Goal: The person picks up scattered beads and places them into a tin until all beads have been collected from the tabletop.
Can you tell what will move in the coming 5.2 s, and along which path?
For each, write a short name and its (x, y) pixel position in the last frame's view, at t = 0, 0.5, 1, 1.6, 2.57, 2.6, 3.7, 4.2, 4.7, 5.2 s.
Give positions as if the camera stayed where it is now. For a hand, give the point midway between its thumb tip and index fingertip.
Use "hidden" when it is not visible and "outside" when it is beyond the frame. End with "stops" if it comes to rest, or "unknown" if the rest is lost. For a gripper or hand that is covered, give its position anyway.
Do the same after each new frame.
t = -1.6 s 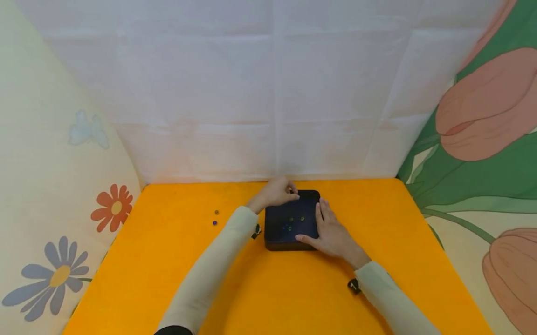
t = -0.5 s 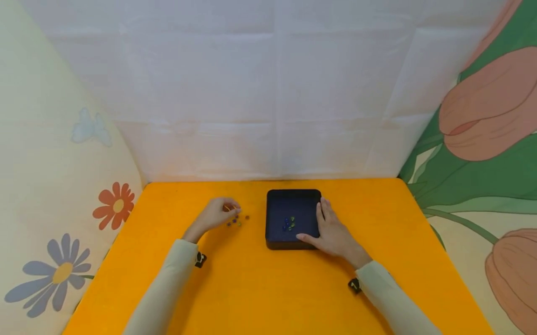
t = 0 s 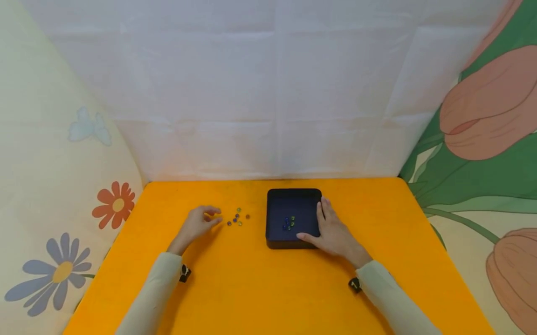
blue glass bead: hidden (216, 221) (216, 221) (216, 220) (216, 220) (216, 220) (219, 214) (225, 210) (233, 205) (246, 197)
left hand: (212, 216) (209, 220) (208, 222) (209, 222) (209, 223) (209, 223) (211, 214) (218, 211) (226, 207) (239, 199)

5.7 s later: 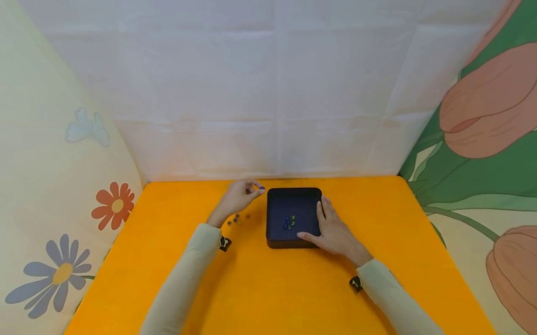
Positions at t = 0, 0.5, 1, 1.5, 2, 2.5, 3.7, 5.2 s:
blue glass bead: (262, 188) (273, 185) (282, 186) (294, 187) (301, 188) (305, 191) hidden (306, 202)
left hand: (255, 191) (266, 186) (275, 189) (286, 189) (294, 190) (299, 194) (298, 194) (245, 207)

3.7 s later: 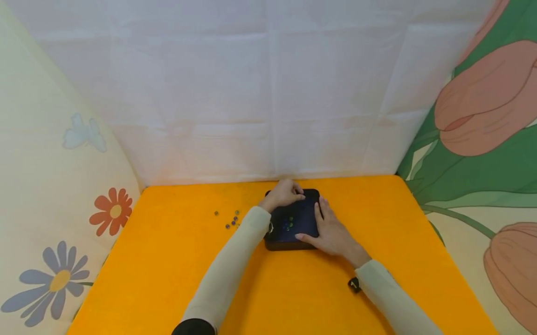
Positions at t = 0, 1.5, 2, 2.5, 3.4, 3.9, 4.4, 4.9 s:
left hand: (295, 196) (243, 210) (226, 222) (221, 226) (220, 227) (220, 227) (221, 225) (221, 221)

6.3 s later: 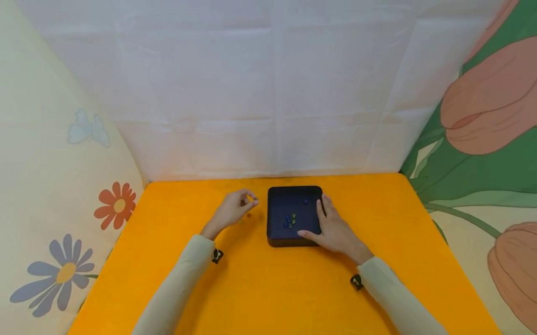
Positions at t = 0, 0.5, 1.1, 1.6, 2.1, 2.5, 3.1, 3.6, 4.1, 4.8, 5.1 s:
dark blue-green glass bead: (256, 199) (269, 193) (282, 187) (297, 188) (303, 188) (306, 189) hidden hidden hidden hidden hidden
left hand: (249, 201) (262, 195) (276, 189) (290, 191) (297, 190) (299, 191) (299, 193) (299, 190) (295, 188) (272, 192) (253, 195)

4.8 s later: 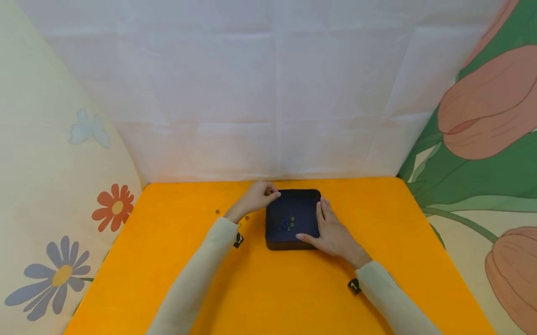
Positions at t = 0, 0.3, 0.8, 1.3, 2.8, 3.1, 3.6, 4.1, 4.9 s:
greyish glass bead: (217, 211) hidden hidden hidden (218, 213) (218, 213) (218, 213) (220, 211) (229, 203)
left hand: (271, 195) (251, 197) (221, 204) (212, 209) (210, 213) (210, 213) (210, 214) (211, 212) (219, 201)

